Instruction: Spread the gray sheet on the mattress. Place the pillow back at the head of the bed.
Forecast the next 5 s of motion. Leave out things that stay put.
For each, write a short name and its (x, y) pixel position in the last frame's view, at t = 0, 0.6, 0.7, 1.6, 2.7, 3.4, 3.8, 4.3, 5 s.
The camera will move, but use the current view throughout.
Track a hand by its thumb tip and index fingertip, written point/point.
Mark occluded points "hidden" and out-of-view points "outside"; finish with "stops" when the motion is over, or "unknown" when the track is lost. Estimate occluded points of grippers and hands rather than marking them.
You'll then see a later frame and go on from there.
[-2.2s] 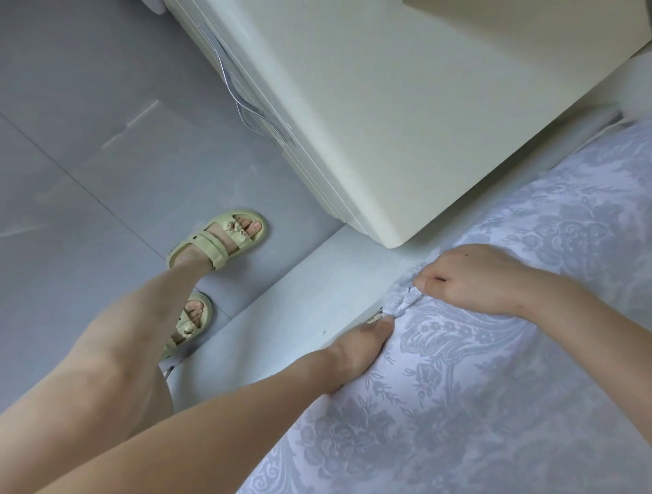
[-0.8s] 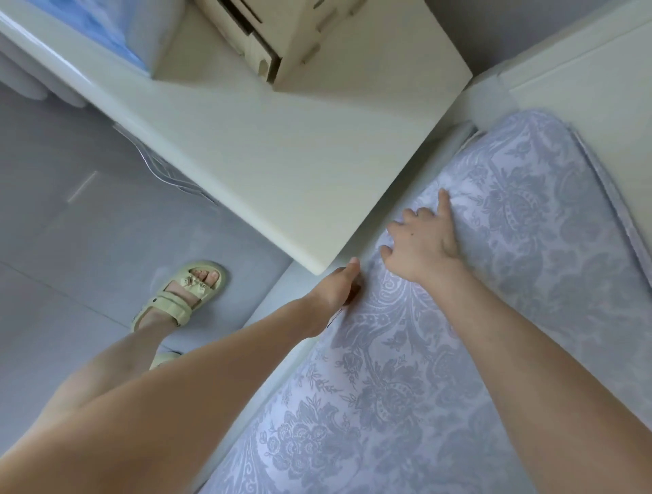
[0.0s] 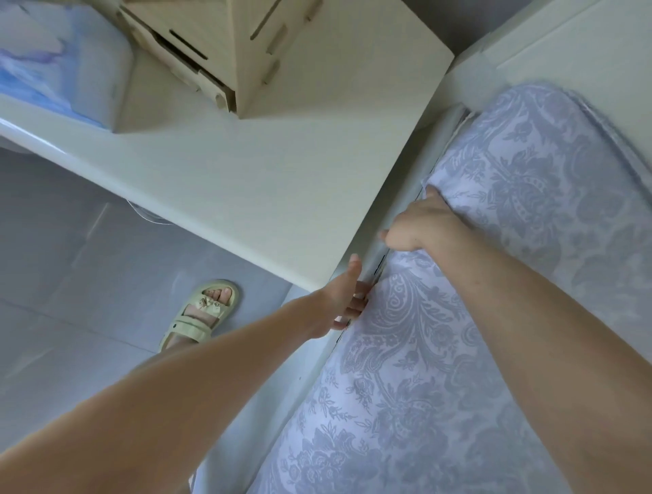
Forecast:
gray patterned bed sheet: (479, 336) outside stops
left hand: (355, 256)/(375, 291) (422, 303)/(422, 303) (460, 355)/(459, 351) unknown
right hand: (380, 225)/(403, 230) (377, 416)/(372, 384) (395, 482)/(389, 456) unknown

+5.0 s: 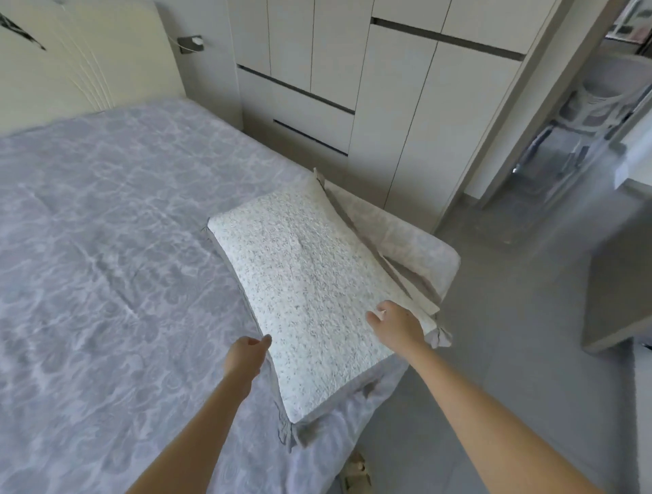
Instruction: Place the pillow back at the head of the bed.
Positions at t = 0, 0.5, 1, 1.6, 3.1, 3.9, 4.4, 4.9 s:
white floral pillow with gray trim: (311, 295) (319, 293) (325, 294) outside hidden outside outside outside
left hand: (267, 335)/(264, 349) (289, 284)/(278, 302) (266, 306)/(272, 307) outside unknown
right hand: (367, 309)/(377, 304) (345, 252)/(365, 243) (345, 241)/(355, 246) (298, 356)/(314, 364) unknown

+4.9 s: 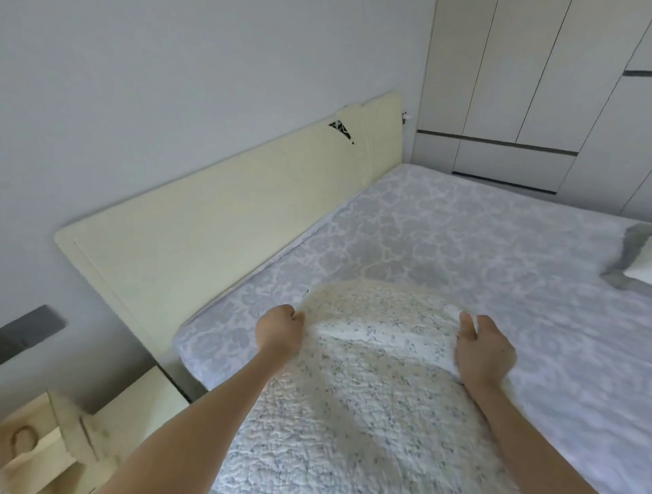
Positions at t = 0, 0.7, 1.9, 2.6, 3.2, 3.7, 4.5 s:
white floral pillow with gray trim: (372, 387) (314, 280) (293, 290) (293, 290) (293, 290) (293, 290) hidden
left hand: (293, 313)/(285, 323) (283, 200)/(277, 207) (354, 267)/(359, 266) (306, 357)/(310, 358) (321, 359)/(326, 367) (545, 489)/outside unknown
right hand: (469, 312)/(471, 334) (373, 221)/(368, 232) (418, 307)/(415, 312) (378, 391)/(372, 394) (374, 362)/(369, 366) outside unknown

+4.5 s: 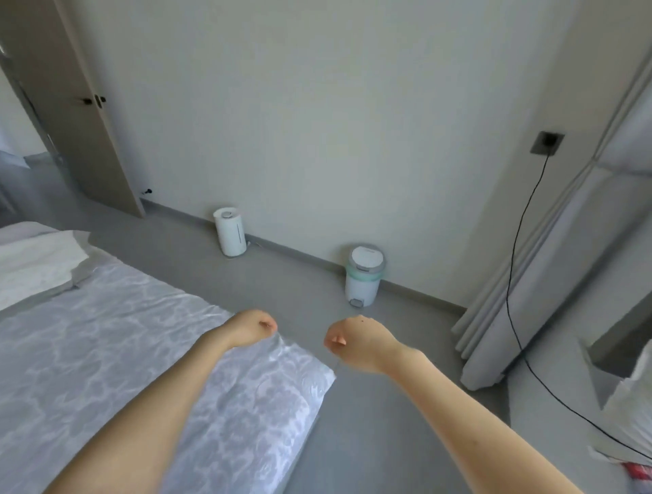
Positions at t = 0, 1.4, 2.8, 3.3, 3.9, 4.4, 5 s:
white floral pillow with gray trim: (39, 267) (39, 267) (1, 295) outside outside outside outside
left hand: (271, 330)/(275, 333) (168, 199)/(172, 200) outside outside outside outside outside
right hand: (339, 339)/(334, 348) (214, 164)/(224, 169) outside outside outside outside outside

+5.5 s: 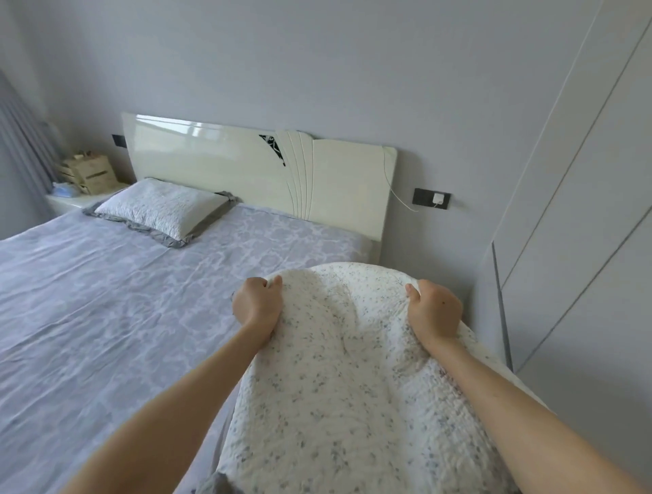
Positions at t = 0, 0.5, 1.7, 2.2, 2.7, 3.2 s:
white floral pillow with gray trim: (351, 382) (342, 251) (279, 230) (269, 242) (260, 225) (265, 234)
left hand: (272, 278)/(263, 296) (282, 208)/(281, 215) (251, 234)/(241, 240) (248, 240)/(234, 252) (229, 234)/(228, 241) (253, 248)/(242, 261)
right hand: (409, 290)/(421, 304) (369, 199)/(377, 202) (296, 206)/(296, 211) (273, 224)/(278, 228) (266, 204)/(272, 207) (285, 221)/(287, 222)

